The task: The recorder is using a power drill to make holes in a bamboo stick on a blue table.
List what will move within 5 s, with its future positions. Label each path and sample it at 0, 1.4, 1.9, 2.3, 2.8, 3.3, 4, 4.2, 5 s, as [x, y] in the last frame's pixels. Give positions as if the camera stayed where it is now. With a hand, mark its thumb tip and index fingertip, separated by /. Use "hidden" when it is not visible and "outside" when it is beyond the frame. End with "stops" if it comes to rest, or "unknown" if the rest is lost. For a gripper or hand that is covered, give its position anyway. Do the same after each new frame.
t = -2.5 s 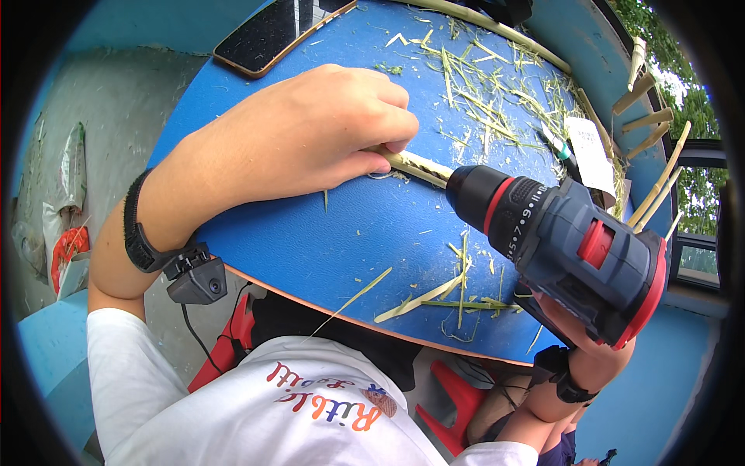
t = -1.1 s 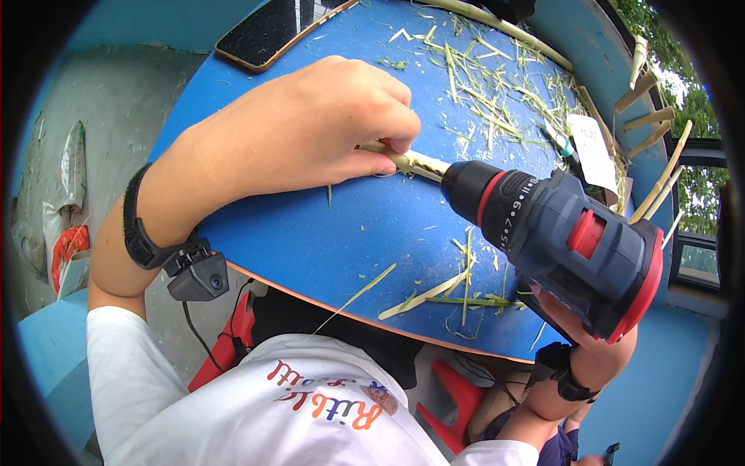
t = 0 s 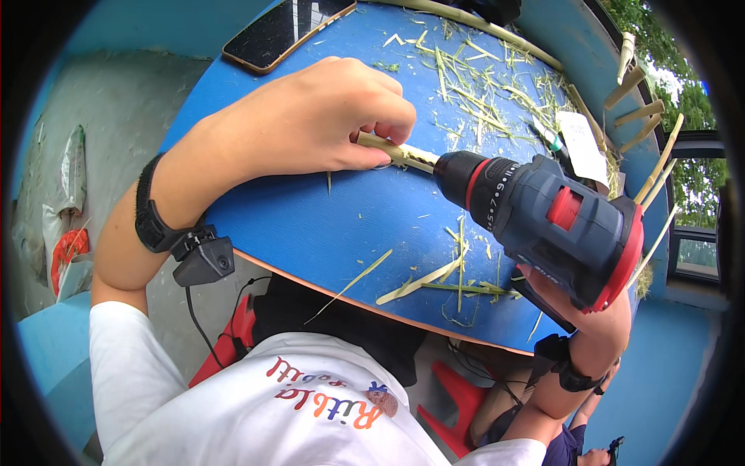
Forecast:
gray and red cordless drill: [549, 221] [607, 174] [588, 149] [575, 197] [577, 196] [577, 184] [561, 189] [554, 196] [565, 187]
pale green bamboo stick: [417, 158] [487, 178] [492, 184] [493, 179] [496, 175] [498, 176] [472, 160] [465, 162] [492, 181]
left hand: [382, 154]/[387, 138] [387, 116]/[407, 111] [407, 120]/[402, 108] [411, 130]/[409, 110] [420, 139]/[435, 126] [424, 140]/[438, 127] [423, 145]/[433, 127] [425, 127]/[433, 114] [426, 149]/[429, 135]
right hand: [534, 285]/[551, 231] [575, 196]/[580, 177] [565, 181]/[575, 139] [560, 235]/[578, 186] [556, 233]/[575, 188] [551, 231]/[569, 187] [547, 229]/[557, 185] [541, 238]/[552, 193] [550, 226]/[560, 184]

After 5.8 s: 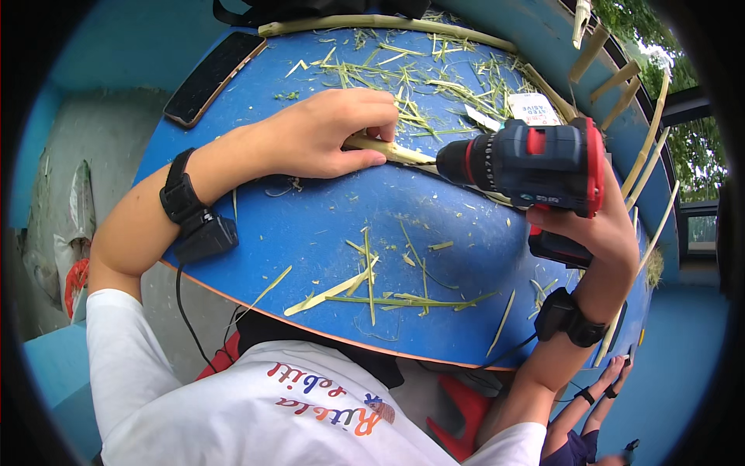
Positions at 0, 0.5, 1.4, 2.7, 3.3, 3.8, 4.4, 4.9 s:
gray and red cordless drill: [536, 167] [553, 157] [530, 154] [557, 155] [578, 162] [561, 155] [555, 139] [552, 134]
pale green bamboo stick: [425, 162] [467, 177] [452, 165] [477, 168] [472, 171] [468, 217] [461, 210] [456, 206]
left hand: [379, 159]/[380, 141] [386, 160]/[385, 140] [373, 148]/[369, 128] [387, 142]/[386, 123] [384, 149]/[388, 130] [371, 165]/[379, 148] [370, 161]/[372, 141] [366, 156]/[368, 138]
right hand: [532, 221]/[537, 158] [545, 213]/[551, 156] [520, 214]/[522, 163] [538, 219]/[535, 198] [568, 219]/[568, 170] [559, 206]/[554, 137] [555, 193]/[549, 139] [552, 192]/[541, 144]

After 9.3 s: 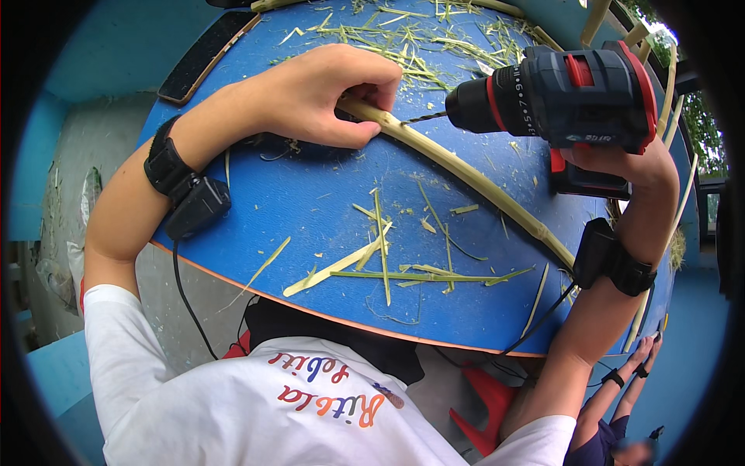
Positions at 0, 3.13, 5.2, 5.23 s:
gray and red cordless drill: [567, 101] [570, 108] [579, 111] [577, 111]
pale green bamboo stick: [470, 175] [478, 180] stops

